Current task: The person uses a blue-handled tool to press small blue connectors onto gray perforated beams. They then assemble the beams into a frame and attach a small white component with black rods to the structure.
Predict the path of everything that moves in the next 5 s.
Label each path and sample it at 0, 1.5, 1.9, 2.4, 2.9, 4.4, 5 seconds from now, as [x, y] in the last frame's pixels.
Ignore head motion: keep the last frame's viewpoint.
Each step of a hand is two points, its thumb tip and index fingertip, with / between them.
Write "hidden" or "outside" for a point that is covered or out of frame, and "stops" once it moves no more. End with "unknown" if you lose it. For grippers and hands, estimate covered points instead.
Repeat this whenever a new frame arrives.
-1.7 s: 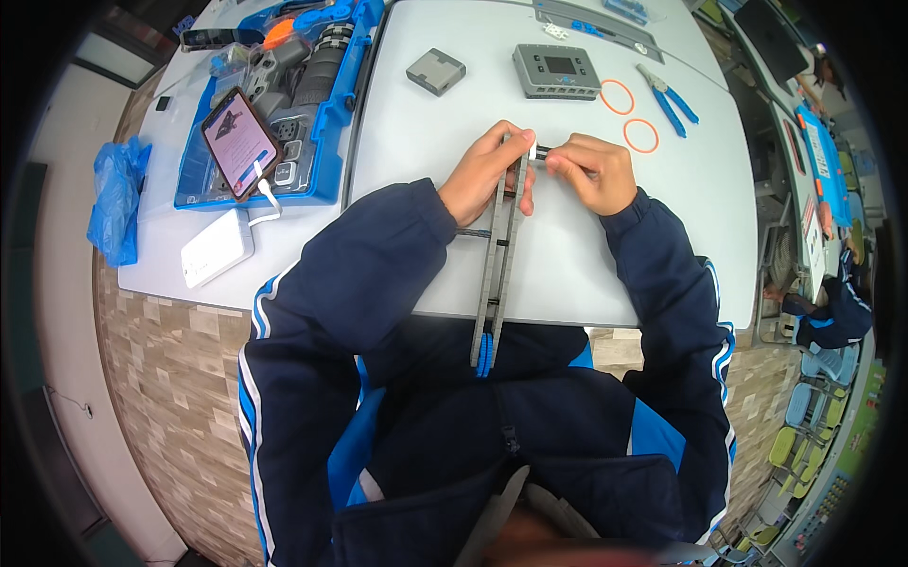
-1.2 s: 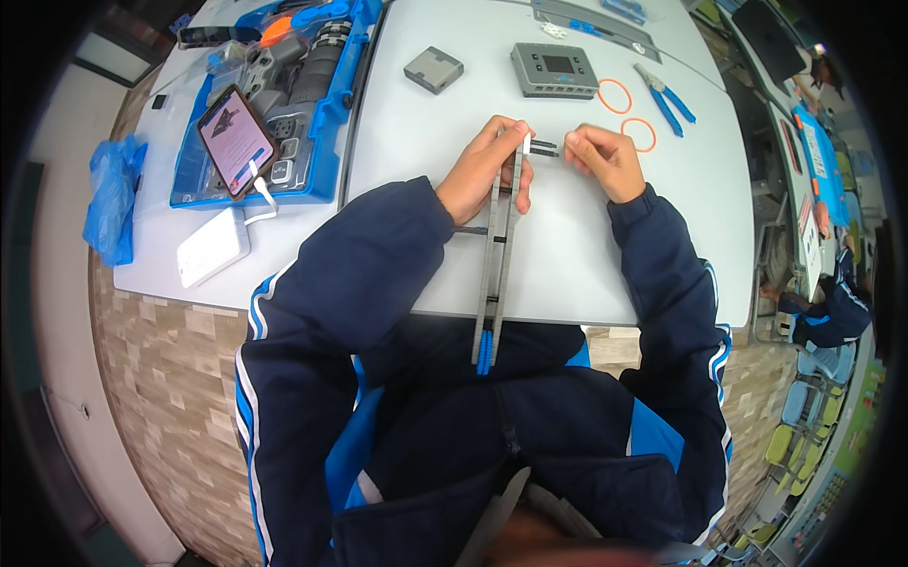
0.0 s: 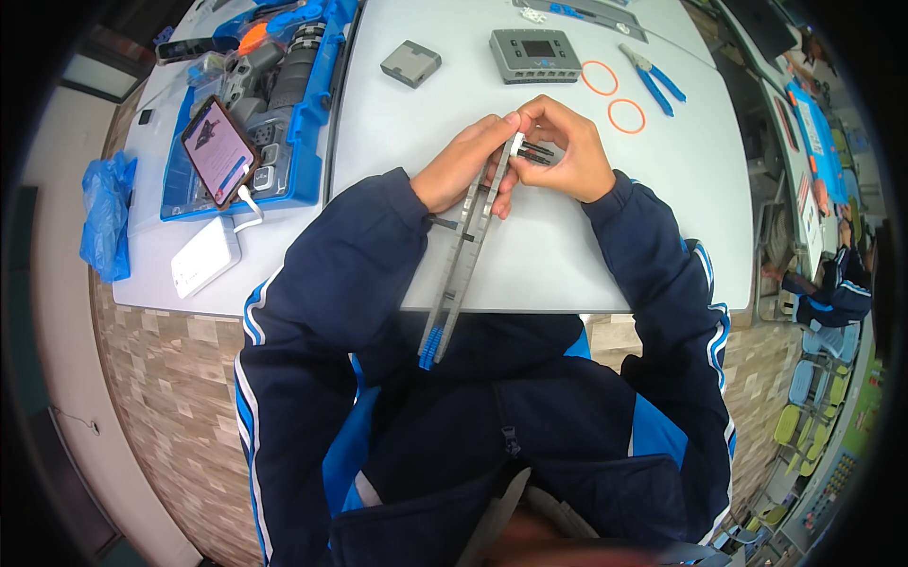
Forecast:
gray beam frame with blue gears: [465, 247] [485, 198] [481, 214] stops
small white component with black rods: [524, 147] [540, 119] [533, 125] [531, 149] [530, 151] [520, 125] [523, 131]
left hand: [510, 114]/[522, 148] [455, 92]/[437, 97] [505, 110]/[513, 98] [517, 140]/[519, 133] [522, 145]/[520, 139] [514, 123]/[509, 120] [517, 129]/[510, 129]
right hand: [516, 159]/[520, 127] [553, 111]/[536, 104] [544, 116]/[528, 111] [534, 133]/[523, 131] [531, 134]/[523, 136] [523, 137]/[525, 123] [520, 143]/[532, 134]

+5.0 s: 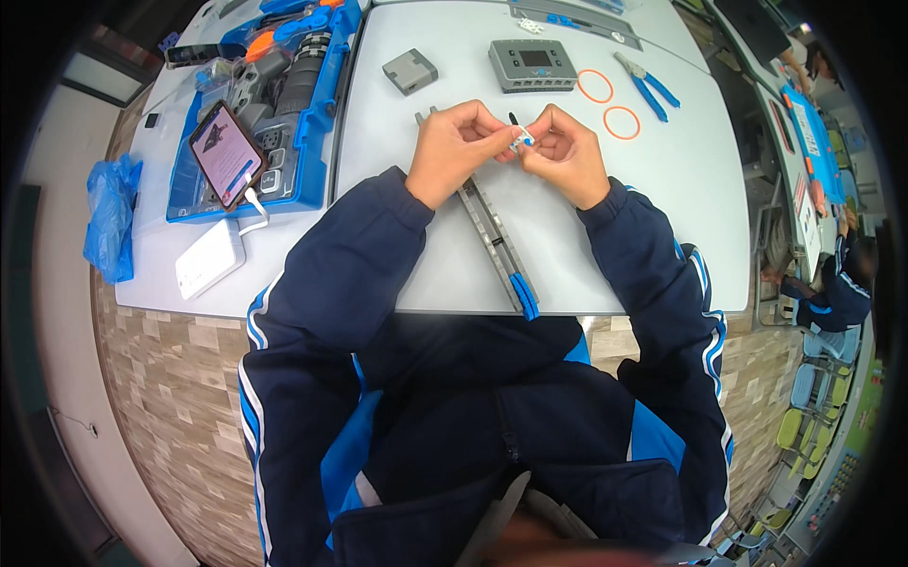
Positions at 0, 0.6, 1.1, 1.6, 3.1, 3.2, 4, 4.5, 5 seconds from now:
left hand: [515, 136]/[508, 136] [516, 136]/[515, 134] [519, 137]/[520, 132] [513, 133]/[516, 117] [506, 140]/[503, 134] [505, 139]/[502, 133] [508, 139]/[516, 128] [503, 132]/[512, 114] [511, 142]/[511, 123]
right hand: [519, 149]/[530, 141] [530, 138]/[530, 138] [533, 138]/[535, 138] [536, 138]/[536, 123] [530, 154]/[530, 148] [527, 155]/[527, 151] [516, 153]/[508, 140] [524, 143]/[516, 135] [523, 142]/[515, 139]

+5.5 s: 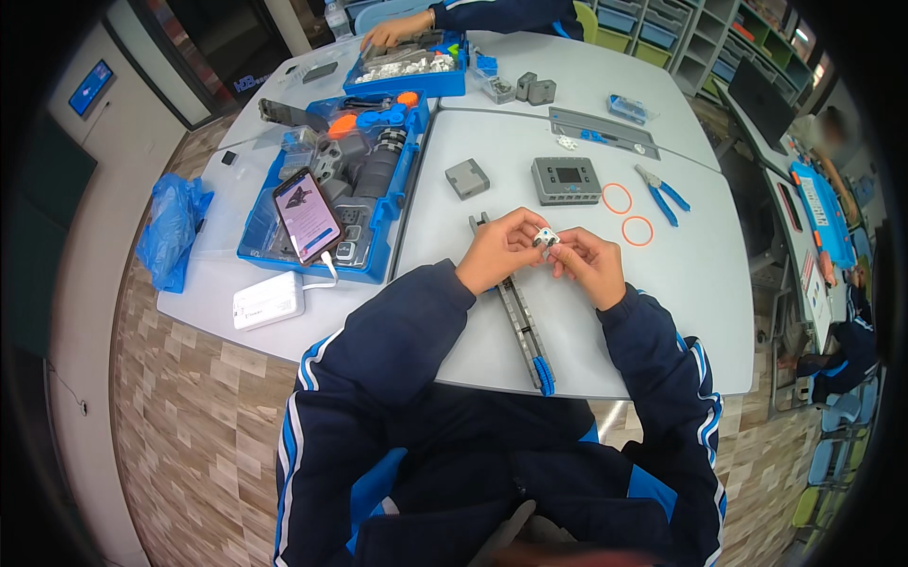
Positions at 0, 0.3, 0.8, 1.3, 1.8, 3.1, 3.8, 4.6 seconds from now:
small white component with black rods: [546, 240] [546, 238] [545, 235] [544, 239] [552, 233] [545, 249] [548, 258] [550, 246]
left hand: [541, 251]/[546, 232] [542, 249]/[545, 229] [542, 243]/[546, 224] [546, 252]/[542, 236] [541, 241]/[547, 225] [538, 245]/[540, 242] [545, 242]/[547, 245] [554, 264]/[552, 240]

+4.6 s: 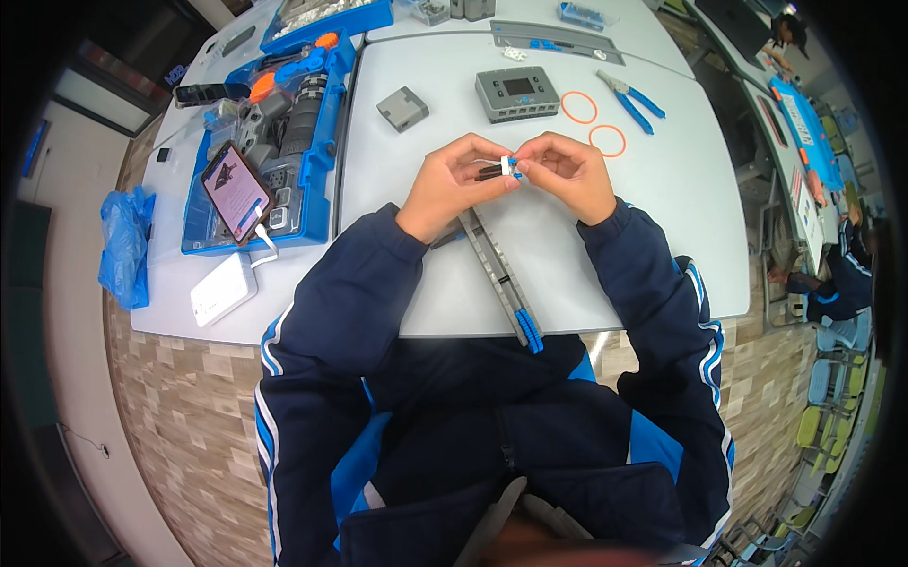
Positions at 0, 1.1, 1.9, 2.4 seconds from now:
small white component with black rods: [505, 167] [480, 137] [468, 132] [459, 126]
blue-handled pliers: [627, 98] [631, 97] [534, 136] [527, 133]
left hand: [513, 187]/[507, 160] [483, 147]/[488, 123] [475, 145]/[476, 117] [451, 133]/[456, 108]
right hand: [521, 168]/[518, 160] [630, 106]/[638, 100] [558, 167]/[560, 143] [557, 156]/[542, 114]

